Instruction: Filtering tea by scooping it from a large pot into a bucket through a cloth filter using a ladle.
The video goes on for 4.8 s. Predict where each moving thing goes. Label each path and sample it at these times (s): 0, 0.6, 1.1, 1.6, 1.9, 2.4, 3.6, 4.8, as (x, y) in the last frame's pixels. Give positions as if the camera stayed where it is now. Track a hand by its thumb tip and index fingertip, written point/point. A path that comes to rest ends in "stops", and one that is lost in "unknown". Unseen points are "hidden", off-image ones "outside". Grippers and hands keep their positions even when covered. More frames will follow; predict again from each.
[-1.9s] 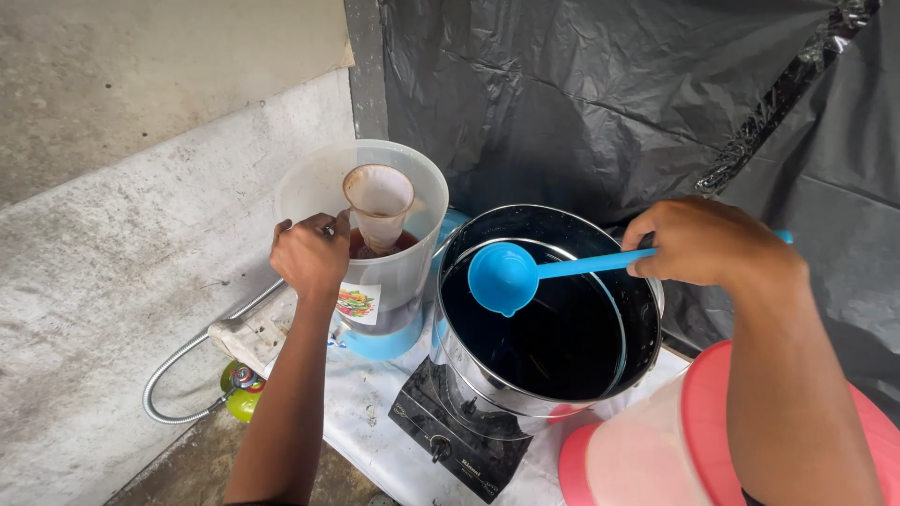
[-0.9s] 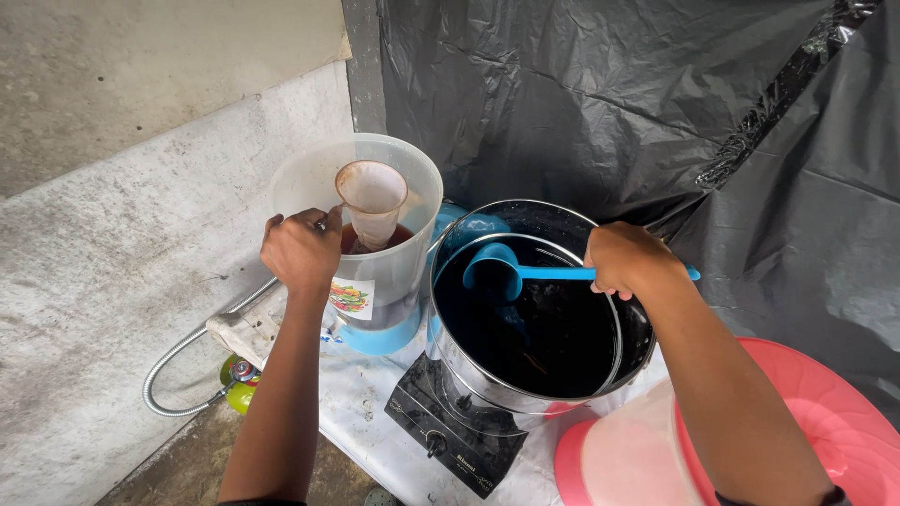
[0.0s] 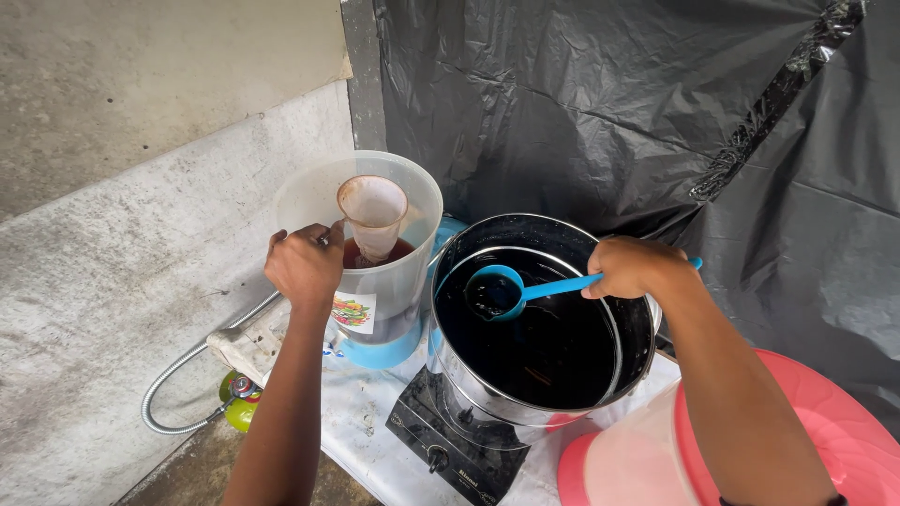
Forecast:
blue plastic ladle: (523, 294) (537, 285) (551, 261) (552, 284) (543, 248) (479, 173) (407, 160) (404, 173)
right hand: (587, 302)/(598, 285) (632, 282)/(652, 292) (663, 268)/(668, 286) (650, 281)/(649, 286) (654, 257)/(655, 274) (572, 193)/(574, 183) (475, 192)/(482, 165) (470, 214)/(482, 176)

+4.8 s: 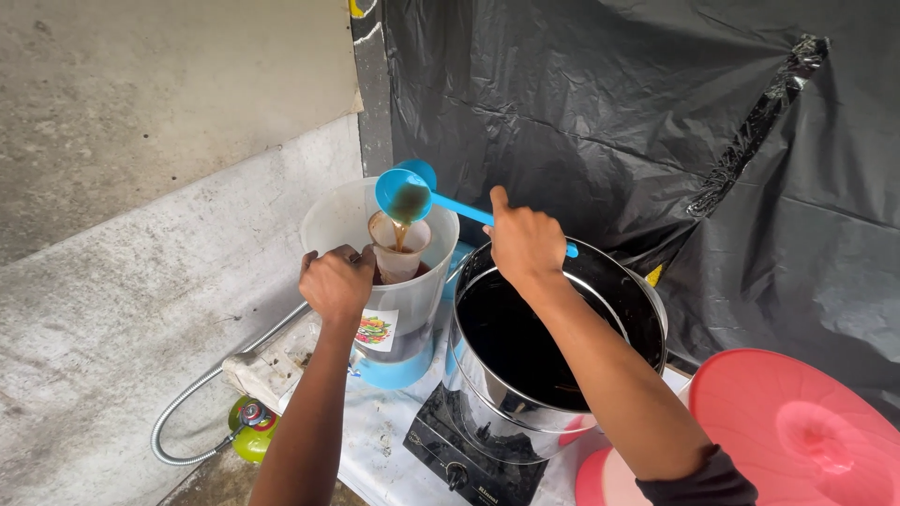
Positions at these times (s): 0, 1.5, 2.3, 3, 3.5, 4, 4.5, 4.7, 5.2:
blue plastic ladle: (429, 197) (569, 277) (573, 297) (568, 296) (573, 297) (561, 303) (561, 304) (563, 300) (562, 285)
cloth tea filter with wire rim: (399, 245) (397, 241) (392, 234) (386, 225) (376, 190) (385, 199) (384, 192) (389, 195) (387, 211)
left hand: (362, 254)/(355, 264) (360, 249)/(355, 266) (360, 249)/(348, 256) (353, 245)/(347, 255) (340, 208)/(326, 245) (347, 212)/(333, 249) (350, 207)/(335, 242) (353, 210)/(341, 244) (354, 221)/(339, 250)
right hand: (491, 232)/(500, 198) (655, 289)/(681, 262) (659, 301)/(651, 288) (654, 295)/(649, 282) (669, 300)/(653, 286) (658, 303)/(644, 288) (661, 303)/(646, 296) (664, 298)/(649, 294) (657, 289)/(647, 296)

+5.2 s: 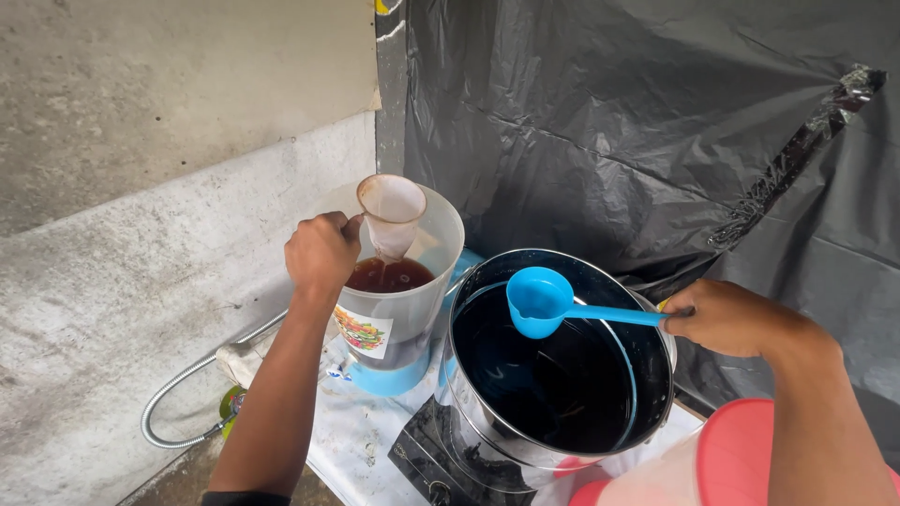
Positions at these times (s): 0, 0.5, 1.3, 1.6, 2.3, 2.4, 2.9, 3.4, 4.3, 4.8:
blue plastic ladle: (565, 308) (563, 313) (566, 315) (567, 315) (565, 291) (564, 294) (570, 287) (569, 278) (428, 221) (360, 245)
cloth tea filter with wire rim: (391, 212) (385, 209) (396, 185) (395, 239) (364, 225) (366, 231) (358, 222) (350, 232) (325, 216) (319, 217)
left hand: (356, 220)/(337, 248) (350, 218)/(328, 245) (359, 199)/(341, 225) (361, 239)/(342, 257) (329, 235)/(310, 256) (329, 237)/(310, 257) (319, 240)/(301, 265) (314, 239)/(294, 261) (281, 236)/(272, 256) (277, 240)/(271, 262)
right hand: (668, 323)/(657, 328) (661, 326)/(656, 322) (659, 328)/(661, 336) (662, 325)/(661, 331) (671, 313)/(666, 333) (670, 312)/(682, 338) (682, 312)/(688, 339) (682, 306)/(684, 334) (486, 254)/(492, 281) (415, 256)/(437, 288)

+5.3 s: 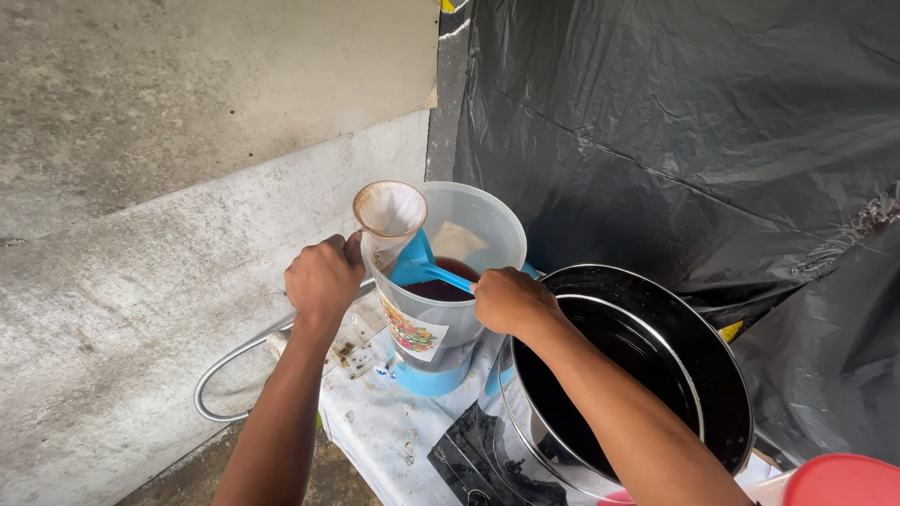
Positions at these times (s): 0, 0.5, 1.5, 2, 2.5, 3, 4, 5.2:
blue plastic ladle: (426, 268) (464, 252) (501, 231) (498, 238) (500, 259) (508, 253) (512, 237) (522, 245)
cloth tea filter with wire rim: (390, 221) (393, 217) (419, 191) (422, 193) (420, 200) (427, 211) (429, 220) (426, 207)
left hand: (350, 237)/(344, 263) (357, 232)/(347, 252) (384, 188)/(367, 213) (388, 192)/(371, 217) (387, 209)/(371, 232) (393, 229)/(382, 250) (401, 236)/(389, 257) (393, 228)/(386, 253)
right hand: (481, 282)/(491, 298) (521, 277)/(527, 294) (574, 283)/(587, 271) (575, 297)/(585, 288) (598, 316)/(596, 296) (602, 323)/(596, 303) (600, 327)/(589, 296) (606, 334)/(610, 293)

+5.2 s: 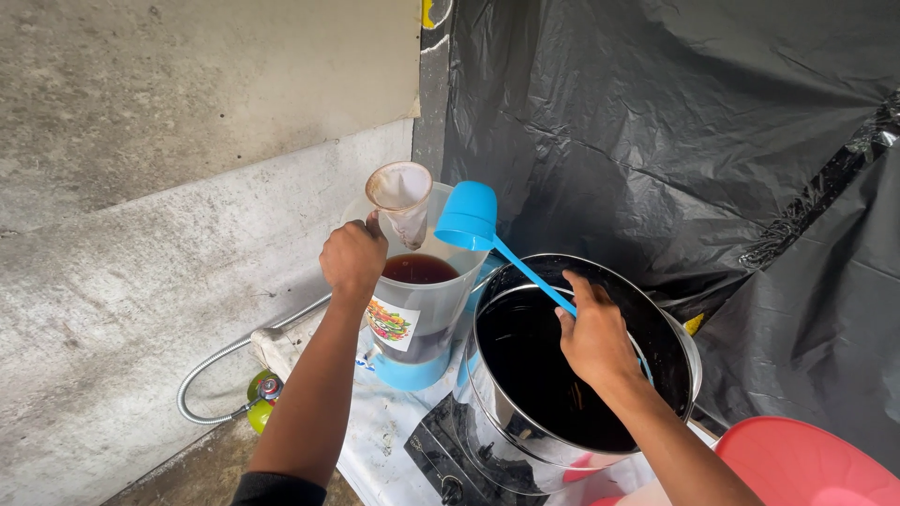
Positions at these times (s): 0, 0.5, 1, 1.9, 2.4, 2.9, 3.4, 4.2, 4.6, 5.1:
blue plastic ladle: (487, 232) (492, 232) (490, 233) (485, 235) (478, 240) (481, 238) (489, 215) (487, 219) (502, 217) (480, 241)
cloth tea filter with wire rim: (401, 200) (402, 201) (403, 204) (411, 209) (415, 196) (418, 195) (400, 204) (407, 254) (399, 204) (392, 206)
left hand: (369, 217)/(363, 242) (370, 218)/(365, 243) (372, 220)/(365, 244) (378, 222)/(367, 243) (383, 213)/(374, 236) (382, 211)/(373, 234) (358, 232)/(348, 255) (363, 274)/(348, 294) (360, 230)/(344, 257) (357, 224)/(343, 259)
right hand: (561, 312)/(566, 276) (567, 309)/(571, 278) (567, 310)/(570, 278) (567, 311)/(574, 279) (562, 314)/(571, 282) (567, 314)/(574, 281) (568, 305)/(577, 273) (568, 307)/(571, 279) (568, 304)/(567, 282) (552, 316)/(542, 315)

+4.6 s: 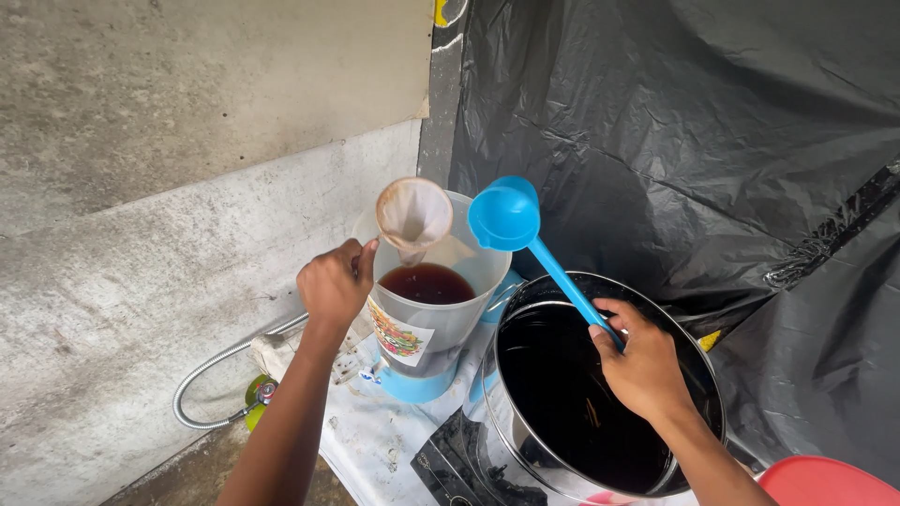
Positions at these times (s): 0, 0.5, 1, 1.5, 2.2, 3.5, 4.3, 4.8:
blue plastic ladle: (525, 235) (502, 260) (504, 256) (511, 253) (521, 251) (528, 244) stops
cloth tea filter with wire rim: (413, 216) (405, 218) (399, 205) (427, 193) (410, 238) (428, 209) (429, 268) (422, 186)
left hand: (372, 243)/(354, 271) (368, 237)/(353, 274) (360, 228)/(347, 267) (382, 228)/(372, 244) (378, 244)/(366, 258) (389, 223)/(375, 236) (380, 291)/(364, 304) (370, 216)/(343, 252)
right hand: (595, 330)/(593, 305) (579, 343)/(566, 341) (582, 339)/(569, 343) (583, 342)/(576, 331) (590, 341)/(585, 330) (596, 336)/(590, 325) stops

